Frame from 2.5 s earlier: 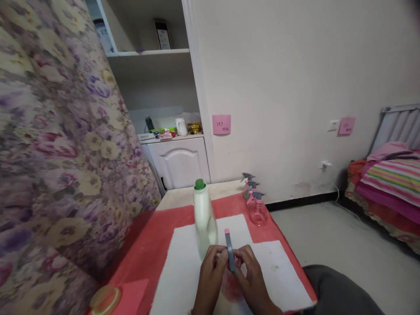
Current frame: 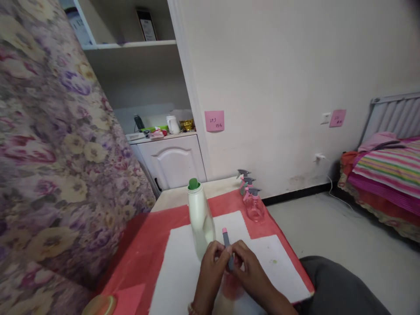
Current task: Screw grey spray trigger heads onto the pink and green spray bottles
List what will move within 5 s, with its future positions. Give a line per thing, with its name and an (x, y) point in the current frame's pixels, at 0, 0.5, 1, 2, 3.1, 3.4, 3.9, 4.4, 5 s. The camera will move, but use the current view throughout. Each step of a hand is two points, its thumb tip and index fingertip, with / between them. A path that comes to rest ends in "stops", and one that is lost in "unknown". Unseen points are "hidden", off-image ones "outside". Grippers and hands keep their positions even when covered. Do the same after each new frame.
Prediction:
right hand: (229, 262)/(229, 264) (227, 266)/(231, 259) (229, 264)/(228, 260) (227, 264)/(228, 256) stops

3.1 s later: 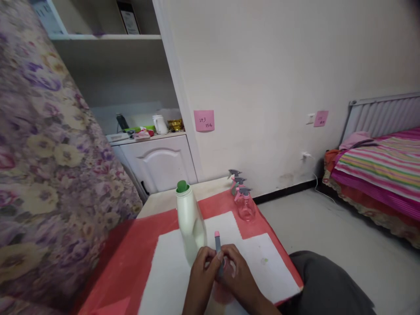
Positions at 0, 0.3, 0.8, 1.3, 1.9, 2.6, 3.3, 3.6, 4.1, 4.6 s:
pink spray bottle with grey trigger head: (221, 273) (221, 275) (221, 276) (221, 276) (222, 275) (226, 276) (226, 277) (227, 278) (226, 279) (223, 284)
left hand: (223, 252)/(218, 262) (222, 251)/(218, 263) (222, 252)/(218, 262) (221, 252)/(217, 261) (222, 252)/(218, 261) (221, 267)/(221, 253) (222, 267)/(222, 255) (223, 271)/(221, 255) (229, 304)/(221, 263) (226, 300)/(215, 268)
right hand: (217, 267)/(218, 259) (218, 264)/(219, 261) (218, 264)/(220, 262) (219, 262)/(220, 262) (217, 263)/(220, 261) (229, 295)/(229, 261) (228, 295)/(229, 260) (229, 296)/(229, 261) (238, 291)/(235, 262) (238, 289)/(231, 265)

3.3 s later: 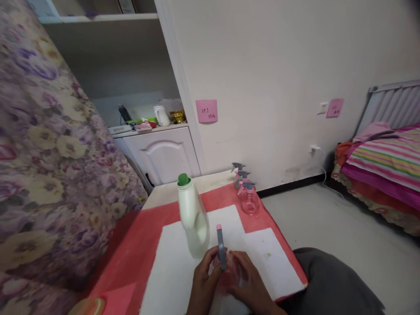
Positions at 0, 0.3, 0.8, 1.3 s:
left hand: (223, 261)/(223, 249) (224, 265)/(222, 249) (230, 298)/(223, 256) (227, 293)/(216, 261)
right hand: (228, 289)/(230, 254) (230, 289)/(231, 255) (239, 284)/(236, 256) (239, 283)/(233, 259)

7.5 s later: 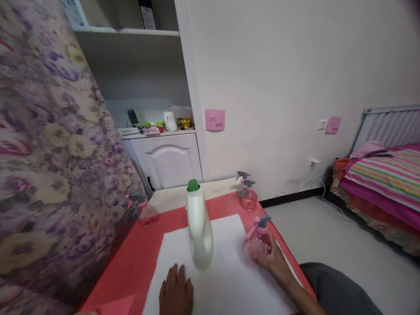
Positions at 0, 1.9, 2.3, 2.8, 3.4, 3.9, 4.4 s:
pink spray bottle: (257, 248) (232, 292) stops
grey spray trigger head: (262, 222) (226, 266) (229, 267) (227, 269) (227, 266) stops
left hand: (184, 282)/(181, 268) (222, 294)/(223, 286) (227, 283)/(224, 264) (233, 285)/(232, 267) (230, 283)/(229, 266) (230, 284)/(229, 265) (230, 287)/(229, 265)
right hand: (254, 254)/(259, 232) (243, 295)/(238, 268) (241, 293)/(238, 265) (227, 278)/(223, 269) (226, 275)/(225, 272) (229, 271)/(225, 271) (228, 276)/(225, 274)

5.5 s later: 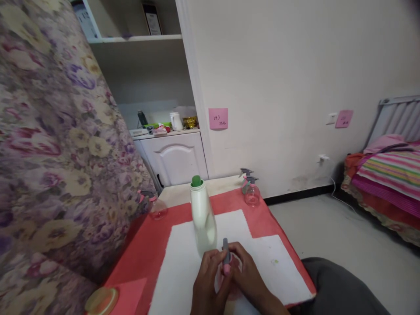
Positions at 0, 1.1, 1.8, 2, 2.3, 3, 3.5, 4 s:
grey spray trigger head: (226, 254) (226, 253) (225, 255) (225, 254) (225, 255) (225, 259) (216, 252) (206, 255)
left hand: (229, 269)/(229, 253) (228, 271)/(229, 254) (227, 271)/(228, 253) (227, 272)/(227, 253) (227, 274)/(226, 254) (220, 272)/(222, 255) (220, 259)/(221, 244) (216, 256)/(213, 239)
right hand: (224, 263)/(226, 255) (225, 265)/(223, 258) (226, 264)/(222, 260) (227, 258)/(226, 257) (225, 263)/(223, 256) (225, 290)/(227, 253) (226, 292)/(229, 255) (234, 297)/(230, 254)

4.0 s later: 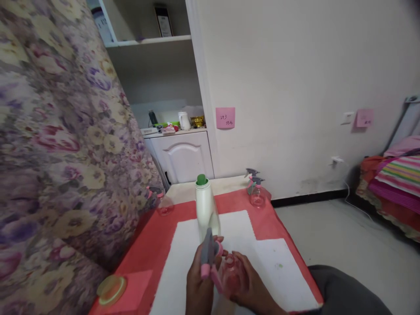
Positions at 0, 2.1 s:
grey spray trigger head: (208, 253) (171, 257)
left hand: (217, 254)/(216, 238) (162, 265)/(171, 250)

